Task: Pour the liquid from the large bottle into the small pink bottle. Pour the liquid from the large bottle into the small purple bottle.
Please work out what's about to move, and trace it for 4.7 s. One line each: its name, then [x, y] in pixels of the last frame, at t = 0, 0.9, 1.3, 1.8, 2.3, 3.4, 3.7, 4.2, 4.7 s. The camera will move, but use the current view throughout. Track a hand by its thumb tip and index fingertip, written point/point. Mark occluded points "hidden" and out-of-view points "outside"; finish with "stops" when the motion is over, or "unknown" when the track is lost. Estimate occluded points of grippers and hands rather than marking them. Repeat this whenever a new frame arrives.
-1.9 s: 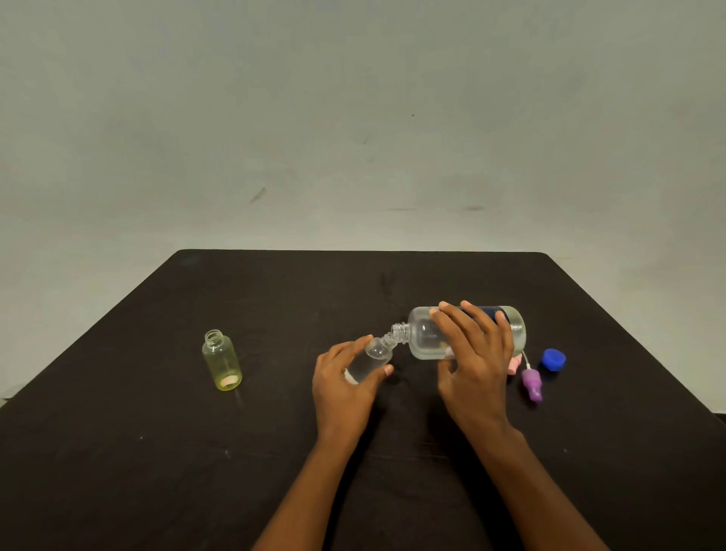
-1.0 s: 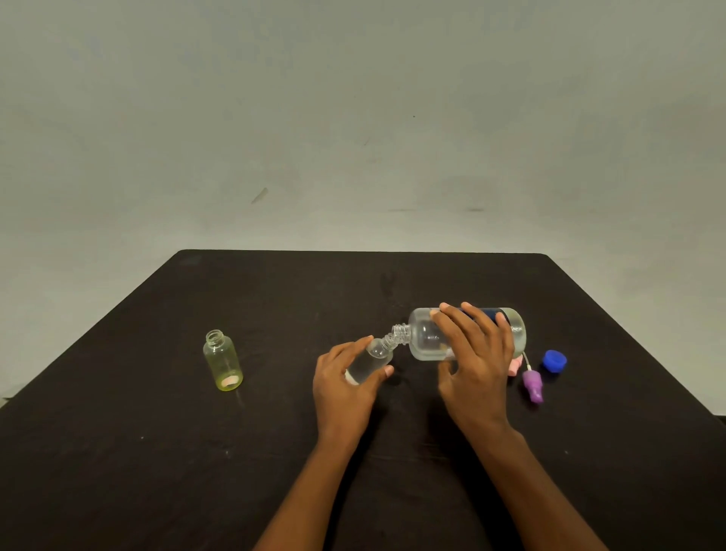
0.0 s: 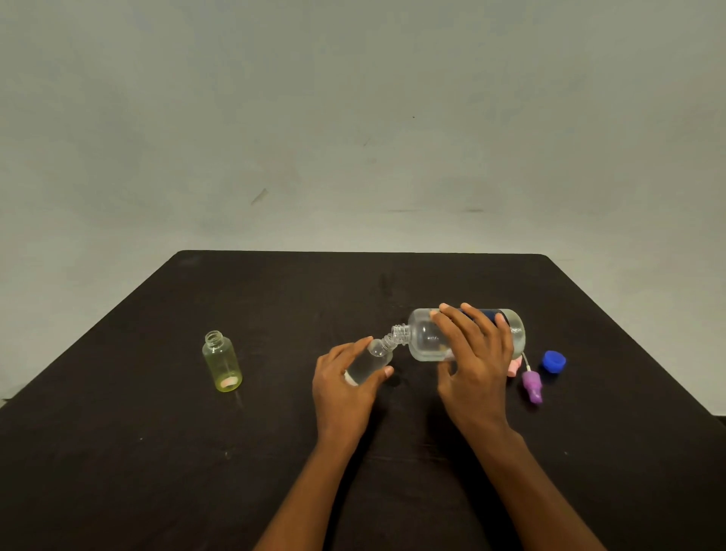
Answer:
small clear bottle: [370, 361] [298, 326] [289, 324] stops
small yellow-green bottle: [222, 362] [222, 362] [222, 362] [222, 362] [229, 354] [371, 356] stops
left hand: [391, 369]/[374, 336] [313, 327]/[296, 312] [306, 331]/[268, 310] [287, 348]/[252, 327] [248, 343]/[217, 337] [386, 365]/[368, 334] stops
right hand: [456, 359]/[440, 309] [444, 355]/[451, 304] [440, 358]/[447, 306] [439, 355]/[449, 305] [437, 355]/[451, 304] [444, 358]/[445, 308] [445, 359]/[442, 308] [448, 359]/[441, 308] [451, 358]/[439, 307]

